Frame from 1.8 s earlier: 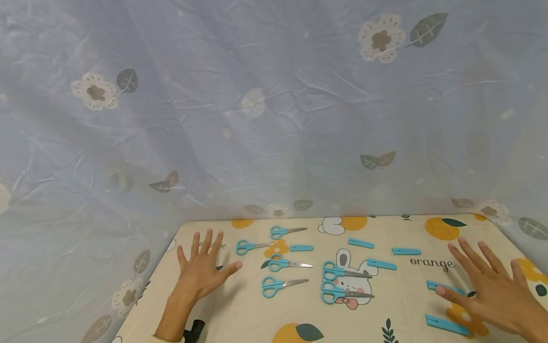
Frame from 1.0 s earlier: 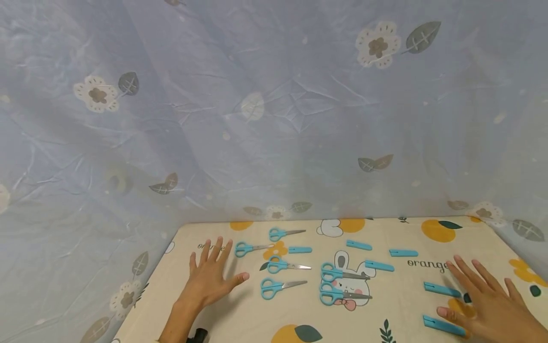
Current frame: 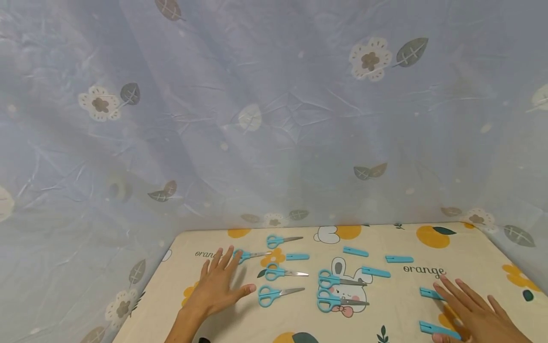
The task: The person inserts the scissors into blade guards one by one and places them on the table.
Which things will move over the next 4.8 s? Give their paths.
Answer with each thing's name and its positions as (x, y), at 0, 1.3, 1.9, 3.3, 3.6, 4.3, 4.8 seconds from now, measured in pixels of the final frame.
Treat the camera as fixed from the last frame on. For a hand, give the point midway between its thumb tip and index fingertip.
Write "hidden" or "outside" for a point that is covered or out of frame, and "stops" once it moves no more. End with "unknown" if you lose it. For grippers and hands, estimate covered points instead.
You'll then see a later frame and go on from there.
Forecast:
light blue blade guard: (439, 331) (439, 331) (439, 331) hidden (438, 335) (432, 329) (426, 325)
left hand: (247, 266) (269, 278) (276, 289) (273, 302) (274, 302) (274, 298) (275, 297)
right hand: (428, 302) (423, 326) (425, 325) unknown

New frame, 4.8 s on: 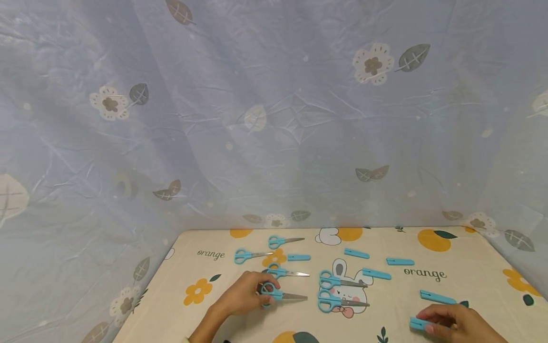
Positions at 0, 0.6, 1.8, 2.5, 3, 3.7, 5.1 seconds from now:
light blue scissors: (278, 295) (281, 288) (289, 281) (289, 277) (289, 277) (290, 277) (305, 274)
light blue blade guard: (426, 327) (405, 308) (380, 294) (372, 289) (371, 290) (371, 290) (357, 280)
left hand: (277, 296) (278, 285) (286, 278) (287, 276) (287, 277) (286, 277) (301, 270)
right hand: (414, 322) (398, 304) (376, 288) (369, 284) (368, 286) (367, 285) (354, 275)

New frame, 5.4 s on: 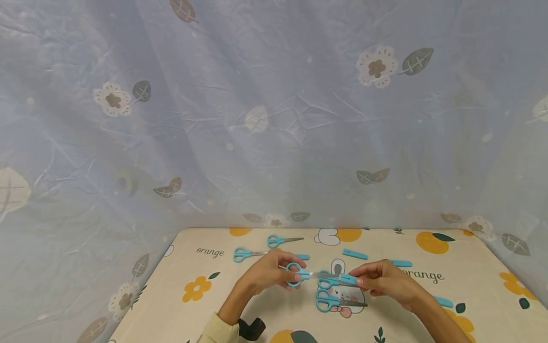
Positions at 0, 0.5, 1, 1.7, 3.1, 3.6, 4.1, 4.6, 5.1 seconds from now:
light blue scissors: (306, 274) (307, 276) (306, 277) (306, 277) (316, 276) (318, 276) (320, 278) stops
light blue blade guard: (353, 280) (352, 283) (352, 283) (351, 283) (343, 281) (342, 280) (340, 281) (338, 282) (335, 284)
left hand: (302, 271) (304, 273) (302, 273) (304, 274) (313, 273) (316, 273) (317, 275) (319, 276) (320, 279)
right hand: (350, 275) (349, 277) (348, 278) (347, 279) (341, 278) (340, 277) (338, 277) (336, 278) (335, 281)

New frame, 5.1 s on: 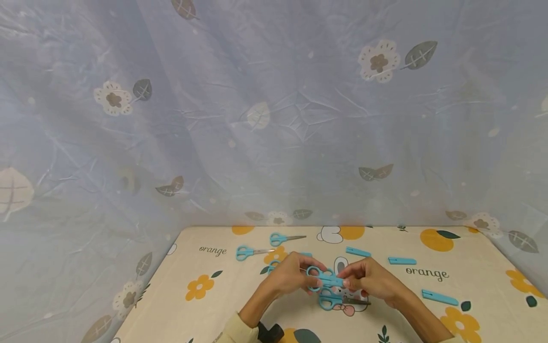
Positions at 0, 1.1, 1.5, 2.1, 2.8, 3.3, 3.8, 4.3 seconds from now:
light blue scissors: (325, 279) (322, 280) (320, 279) (308, 278) (289, 284) (280, 290) (274, 295) (272, 297)
light blue blade guard: (338, 282) (337, 283) (336, 282) (328, 281) (309, 286) (298, 293) (292, 298) (290, 300)
left hand: (323, 277) (317, 274) (315, 271) (302, 272) (286, 276) (276, 282) (271, 288) (267, 291)
right hand: (338, 280) (337, 279) (338, 277) (348, 283) (368, 290) (377, 296) (382, 299) (383, 300)

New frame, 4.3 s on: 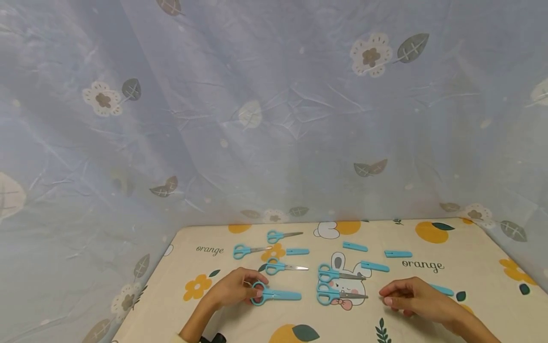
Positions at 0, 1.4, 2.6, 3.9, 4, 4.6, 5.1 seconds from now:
left hand: (265, 289) (262, 277) (273, 264) (278, 260) (278, 260) (279, 265) (278, 272)
right hand: (379, 294) (389, 292) (415, 276) (420, 282) (420, 283) (425, 292) (426, 295)

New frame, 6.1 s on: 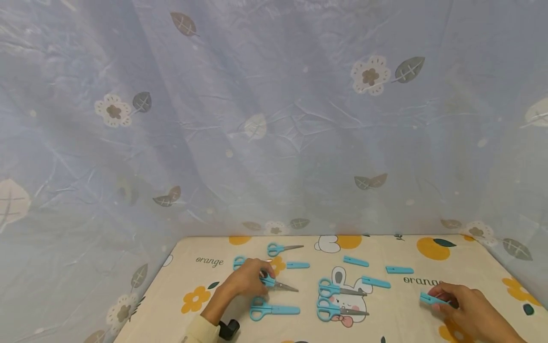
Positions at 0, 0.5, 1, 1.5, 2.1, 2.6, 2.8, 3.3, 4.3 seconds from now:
light blue scissors: (271, 282) (272, 280) (272, 278) (268, 275) (270, 275) (272, 275) (273, 275) (276, 274) (288, 267)
light blue blade guard: (435, 302) (430, 302) (425, 298) (411, 293) (407, 293) (403, 294) (401, 293) (395, 292) (372, 281)
left hand: (270, 286) (271, 275) (268, 271) (265, 268) (266, 269) (269, 269) (269, 269) (272, 268) (284, 262)
right hand: (427, 303) (423, 300) (417, 294) (407, 289) (402, 287) (399, 289) (397, 288) (393, 285) (369, 277)

